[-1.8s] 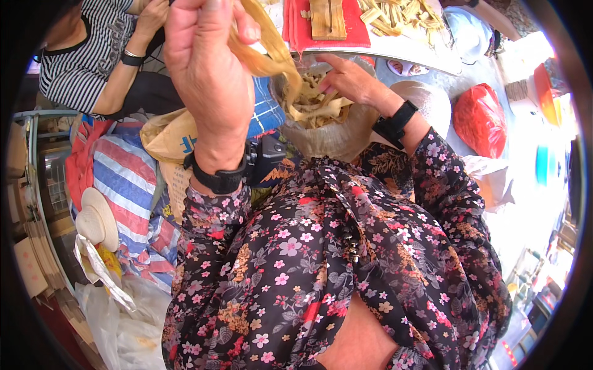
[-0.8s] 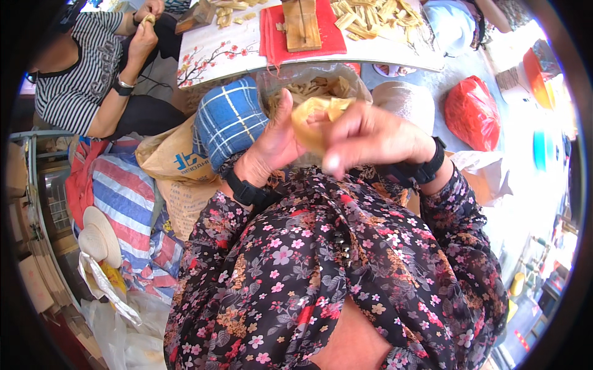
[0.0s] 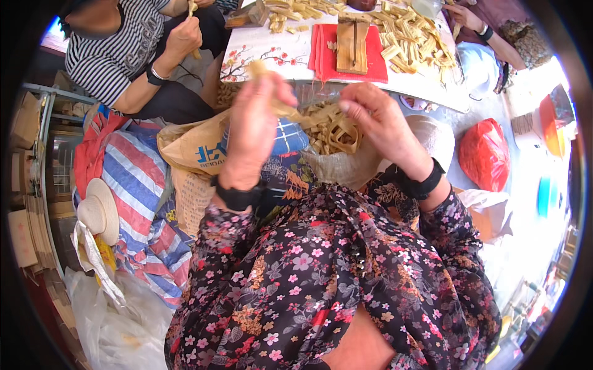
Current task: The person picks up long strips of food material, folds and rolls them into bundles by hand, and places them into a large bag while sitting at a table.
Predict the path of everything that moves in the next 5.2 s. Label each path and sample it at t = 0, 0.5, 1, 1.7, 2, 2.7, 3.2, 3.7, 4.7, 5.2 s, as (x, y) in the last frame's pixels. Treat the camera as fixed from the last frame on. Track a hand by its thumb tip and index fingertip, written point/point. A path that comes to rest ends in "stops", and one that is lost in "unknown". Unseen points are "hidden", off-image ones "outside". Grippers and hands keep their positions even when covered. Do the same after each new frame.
long yellow tofu skin strip: (289, 111) (349, 97) (341, 121) (350, 95) (349, 98) (362, 82) (355, 111) (339, 97) (372, 54) (358, 77)
left hand: (262, 77)/(281, 79) (349, 105)/(353, 98) (335, 98)/(349, 103) (346, 86)/(351, 76) (348, 98)/(347, 93) (348, 90)/(348, 81) (342, 119)/(358, 91) (327, 87)/(336, 76) (310, 50)/(319, 50) (336, 79)/(346, 81)
right hand: (343, 108)/(343, 102) (360, 100)/(352, 89) (355, 121)/(345, 122) (362, 100)/(359, 99) (362, 111)/(365, 95) (369, 89)/(361, 94) (363, 104)/(361, 112) (347, 106)/(354, 120) (367, 58)/(367, 64) (345, 87)/(338, 106)

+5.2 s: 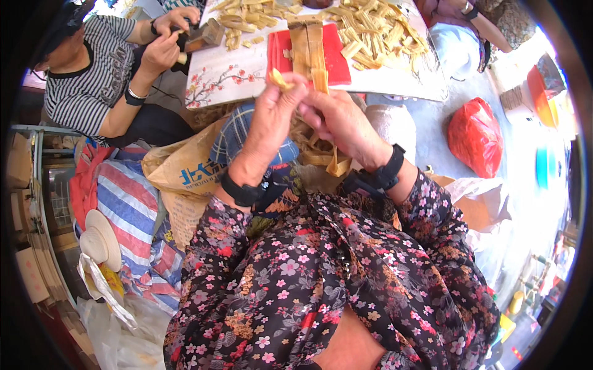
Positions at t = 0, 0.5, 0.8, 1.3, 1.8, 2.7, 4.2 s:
long yellow tofu skin strip: (320, 81) (304, 102) (296, 120) (320, 108) (302, 109) (329, 98) (307, 58)
left hand: (298, 87)/(309, 87) (289, 101)/(292, 103) (304, 111)/(327, 125) (322, 122)/(334, 118) (300, 105)/(304, 100) (293, 99)/(292, 95) (292, 57)/(286, 59)
right hand: (308, 94)/(304, 114) (312, 108)/(307, 111) (318, 121)/(309, 109) (322, 98)/(318, 101) (309, 122)/(315, 124) (368, 74)/(355, 90) (323, 54)/(328, 61)

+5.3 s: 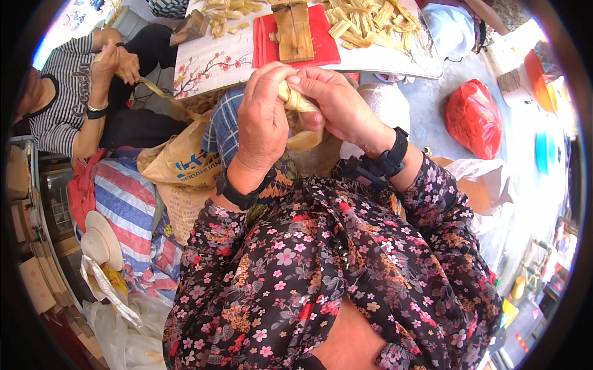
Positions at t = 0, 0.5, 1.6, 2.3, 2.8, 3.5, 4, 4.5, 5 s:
long yellow tofu skin strip: (295, 98) (294, 98) (301, 89) (294, 31) (300, 50) (305, 87) (295, 89) (301, 77) (311, 85)
left hand: (272, 83)/(288, 70) (286, 85)/(290, 78) (282, 88)/(296, 70) (279, 35)/(282, 37) (284, 74)/(281, 64) (285, 96)/(292, 83) (290, 90)/(293, 77) (296, 87)/(298, 80) (303, 100)/(303, 66)
right hand: (297, 75)/(290, 90) (307, 103)/(291, 102) (303, 102)/(307, 97) (308, 28)/(319, 38) (310, 56)/(318, 54) (307, 74)/(307, 81) (310, 93)/(310, 86) (316, 76)/(311, 79) (310, 67)/(304, 78)

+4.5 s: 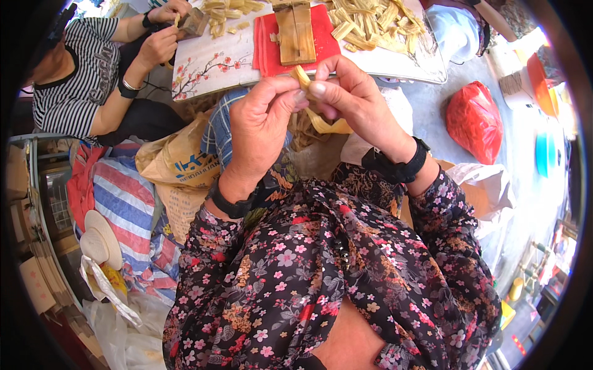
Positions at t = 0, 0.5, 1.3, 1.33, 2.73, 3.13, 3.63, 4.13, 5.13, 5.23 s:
long yellow tofu skin strip: (303, 80) (313, 88) (293, 42) (294, 40) (298, 95) (288, 94) (293, 108) (311, 82) (297, 42) (297, 35)
left hand: (298, 90)/(300, 83) (304, 103)/(305, 68) (281, 45)/(287, 38) (280, 45)/(287, 38) (300, 111)/(306, 106) (283, 89)/(292, 79) (285, 97)/(290, 92) (275, 86)/(273, 77) (279, 42)/(287, 44) (280, 36)/(286, 39)
right hand: (319, 79)/(313, 82) (312, 69)/(305, 81) (310, 41)/(315, 52) (310, 40)/(316, 51) (301, 88)/(300, 95) (297, 91)/(297, 105) (311, 106)/(295, 106) (352, 54)/(337, 70) (314, 39)/(319, 51) (313, 32)/(319, 45)

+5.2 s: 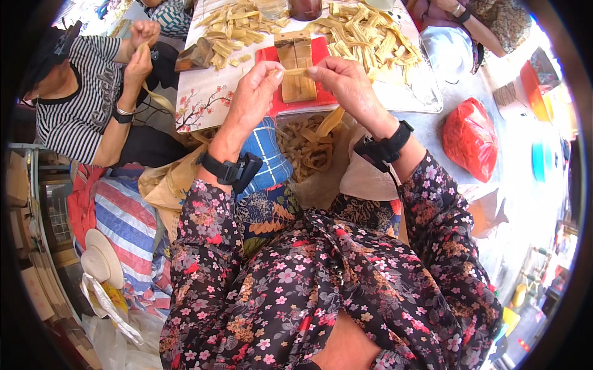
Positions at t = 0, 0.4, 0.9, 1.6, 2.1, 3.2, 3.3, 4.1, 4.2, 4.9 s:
long yellow tofu skin strip: (296, 72) (315, 72) (285, 160) (289, 142) (296, 127) (287, 117) (288, 95) (300, 88) (283, 123) (294, 138)
left hand: (280, 74)/(286, 76) (280, 84)/(277, 78) (277, 129)/(294, 129) (286, 138)/(288, 125) (290, 134)/(290, 126) (277, 110)/(278, 102) (280, 99)/(282, 90) (281, 108)/(278, 106) (291, 130)/(302, 135) (274, 136)/(286, 123)
right hand: (311, 69)/(317, 81) (318, 70)/(324, 73) (297, 167)/(293, 158) (298, 140)/(305, 145) (310, 138)/(295, 134) (297, 125)/(301, 133) (303, 100)/(307, 107) (312, 99)/(315, 93) (302, 132)/(298, 119) (300, 124)/(298, 136)

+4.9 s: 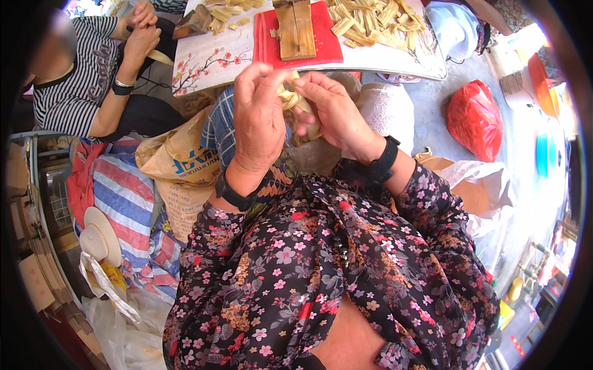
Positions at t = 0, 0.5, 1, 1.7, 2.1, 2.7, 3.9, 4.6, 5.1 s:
long yellow tofu skin strip: (292, 94) (291, 92) (310, 84) (307, 115) (293, 52) (313, 39) (292, 79) (290, 71) (308, 77)
left hand: (271, 92)/(283, 78) (286, 85)/(291, 80) (284, 82)/(282, 75) (287, 114)/(284, 107) (277, 56)/(282, 55) (271, 43)/(274, 41) (280, 76)/(288, 62) (275, 68)/(280, 49) (303, 80)/(306, 74)
right hand: (298, 80)/(296, 93) (306, 100)/(299, 98) (336, 59)/(330, 71) (311, 118)/(319, 122) (311, 51)/(317, 60) (318, 36)/(326, 44) (298, 59)/(289, 76) (308, 77)/(294, 73) (316, 62)/(315, 72)

